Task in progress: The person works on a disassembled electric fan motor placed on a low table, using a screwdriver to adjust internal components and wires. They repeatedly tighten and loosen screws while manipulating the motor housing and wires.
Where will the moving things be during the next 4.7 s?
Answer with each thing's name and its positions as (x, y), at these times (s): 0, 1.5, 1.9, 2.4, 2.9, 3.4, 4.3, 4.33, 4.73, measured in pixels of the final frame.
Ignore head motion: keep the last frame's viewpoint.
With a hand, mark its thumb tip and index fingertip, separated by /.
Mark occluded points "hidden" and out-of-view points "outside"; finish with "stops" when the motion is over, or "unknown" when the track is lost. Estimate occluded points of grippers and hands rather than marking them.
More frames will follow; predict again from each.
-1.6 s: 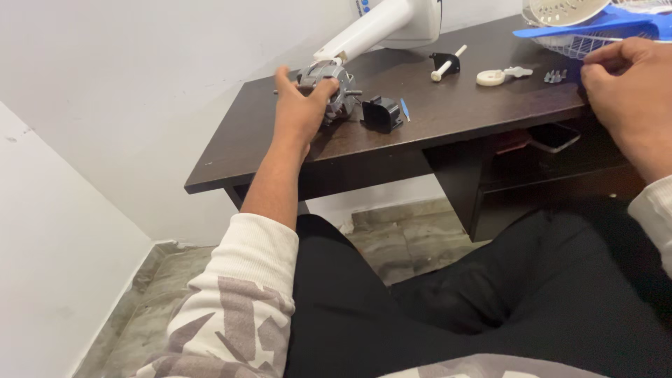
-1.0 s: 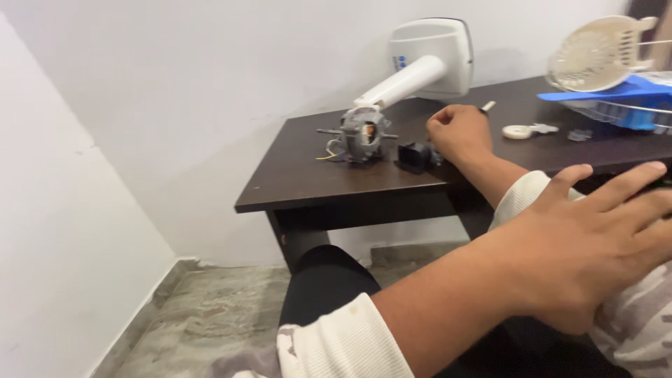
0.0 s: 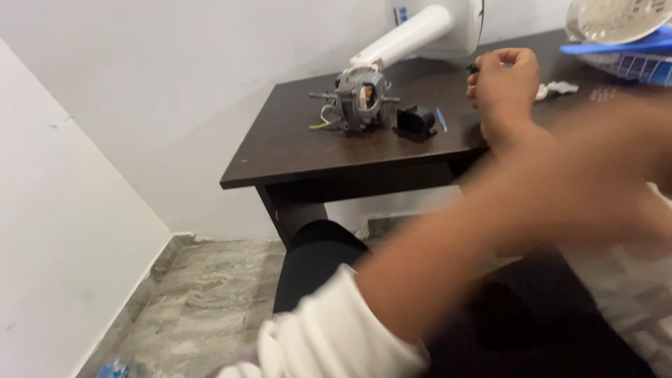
grey metal fan motor with wires: (360, 100) (376, 85) (374, 91) (387, 98) (412, 94) (406, 122) (403, 109) (402, 109) (406, 100)
white fan base and stand: (428, 25) (406, 12) (404, 20) (402, 22) (339, 39) (330, 47) (270, 56) (270, 57) (264, 53)
small blue screwdriver: (441, 119) (441, 119) (441, 119) (441, 119) (441, 119) (441, 119) (433, 155) (432, 155) (467, 116)
white rod with black bracket: (483, 67) (475, 67) (492, 74) (497, 128) stops
right hand: (484, 62)/(491, 59) (462, 79)/(469, 68) (470, 71)/(491, 60) (452, 119)/(455, 117) (436, 143)/(449, 122) (444, 171)/(448, 167) (441, 185)/(441, 170) (440, 185)/(441, 171) (483, 129)/(479, 122)

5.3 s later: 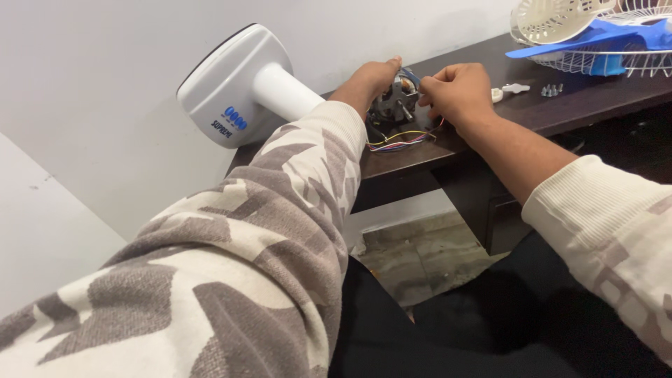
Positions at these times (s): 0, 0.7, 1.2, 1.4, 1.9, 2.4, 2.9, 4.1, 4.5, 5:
white fan base and stand: (250, 87) (251, 79) (253, 77) (253, 78) (255, 73) (251, 74) (252, 80) stops
small blue screwdriver: (413, 79) (427, 74) (424, 72) (426, 70) (425, 77) (425, 77) (421, 80) hidden hidden (422, 73)
left hand: (398, 56)/(387, 79) (395, 51)/(388, 81) (399, 49)/(396, 68) (398, 46)/(393, 65) (400, 47)/(392, 69) (408, 54)/(412, 80) (409, 62)/(411, 81) (413, 71)/(412, 74) stops
right hand: (424, 81)/(425, 90) (437, 77)/(429, 84) (430, 79)/(426, 89) (428, 81)/(426, 89) (425, 82)/(425, 86) (430, 80)/(431, 85) (427, 83)/(428, 88) (426, 79)/(421, 72) (426, 77)/(414, 70) (438, 70)/(432, 70)

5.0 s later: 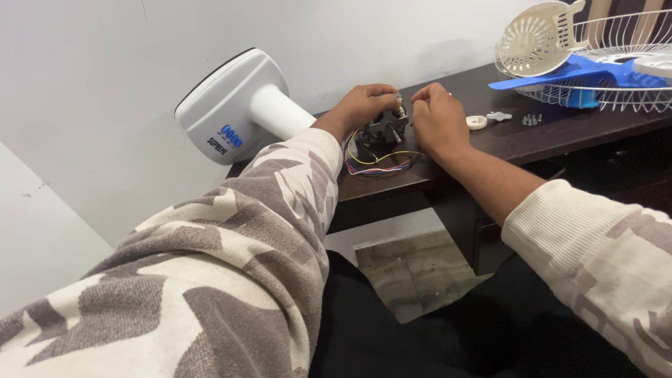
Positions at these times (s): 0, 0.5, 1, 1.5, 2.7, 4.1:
right hand: (422, 100)/(416, 100) (423, 100)/(423, 101) (419, 104)/(417, 100) (421, 101)/(417, 99) (417, 99)/(418, 100) (407, 115)/(414, 115)

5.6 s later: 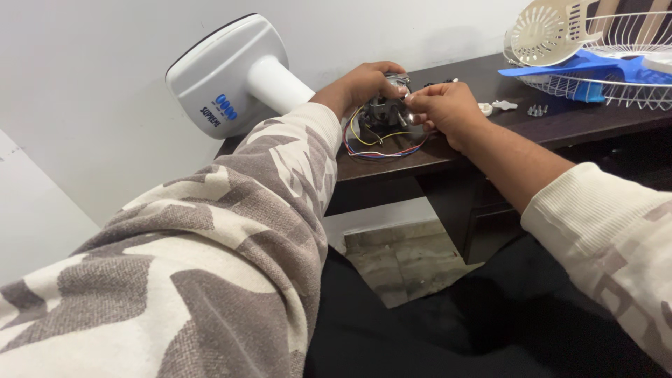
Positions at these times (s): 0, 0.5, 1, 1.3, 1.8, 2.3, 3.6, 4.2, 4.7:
left hand: (403, 93)/(407, 75) (401, 92)/(405, 75) (401, 92)/(407, 76) (407, 96)/(406, 75) (415, 112)/(407, 70) (418, 117)/(404, 69) (427, 109)/(409, 66) (428, 119)/(407, 64) (429, 115)/(406, 66)
right hand: (409, 99)/(409, 103) (418, 94)/(416, 96) (418, 91)/(414, 94) (420, 91)/(418, 93) (420, 90)/(421, 95) (416, 87)/(426, 94) (417, 84)/(415, 88) (414, 82)/(425, 86) (424, 81)/(422, 85)

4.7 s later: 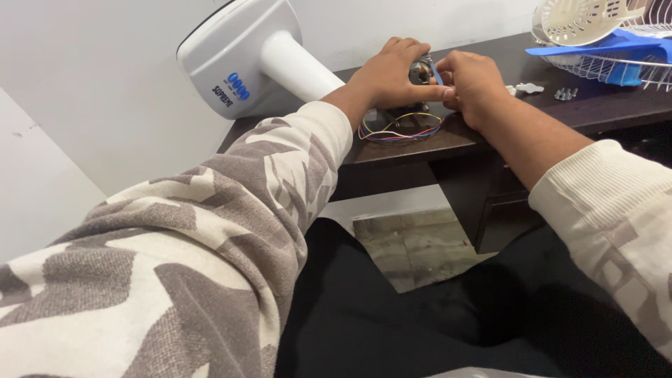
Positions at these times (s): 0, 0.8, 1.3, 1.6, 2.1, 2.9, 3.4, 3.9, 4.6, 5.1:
small blue screwdriver: (436, 72) (426, 69) (438, 58) (432, 64) (432, 63) (430, 63) (426, 54) (443, 48) (432, 56) (433, 55)
left hand: (445, 101)/(423, 47) (445, 95)/(421, 47) (431, 87)/(419, 48) (423, 82)/(419, 48) (424, 84)/(417, 50) (424, 81)/(418, 47) (420, 71)/(417, 40) stops
right hand: (442, 64)/(440, 68) (433, 69)/(439, 72) (453, 59)/(438, 64) (442, 67)/(439, 74) (441, 65)/(441, 73) (440, 66)/(442, 66) (434, 53)/(439, 64) (432, 56)/(438, 59) stops

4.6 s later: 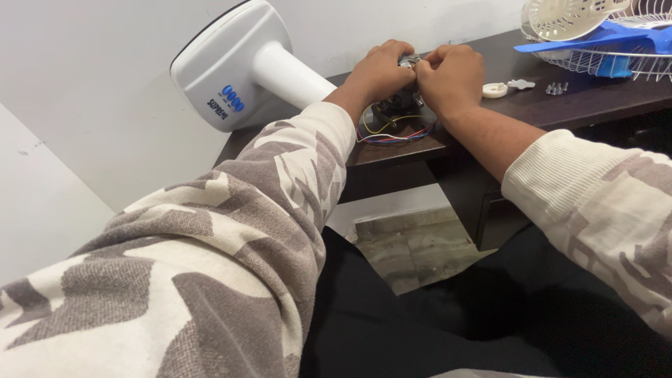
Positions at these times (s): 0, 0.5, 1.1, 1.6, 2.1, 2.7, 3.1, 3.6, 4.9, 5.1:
small blue screwdriver: (422, 59) (423, 58) (424, 56) (441, 47) (433, 41) (426, 66) (423, 67) (425, 65) (423, 60) (429, 62)
right hand: (423, 62)/(426, 64) (420, 59)/(427, 64) (422, 62)/(428, 65) (444, 45)/(430, 50) (440, 49)/(447, 50) (438, 63)/(431, 76) (437, 66)/(430, 74) (438, 66)/(435, 74) (440, 59)/(441, 66) (446, 58)/(441, 68)

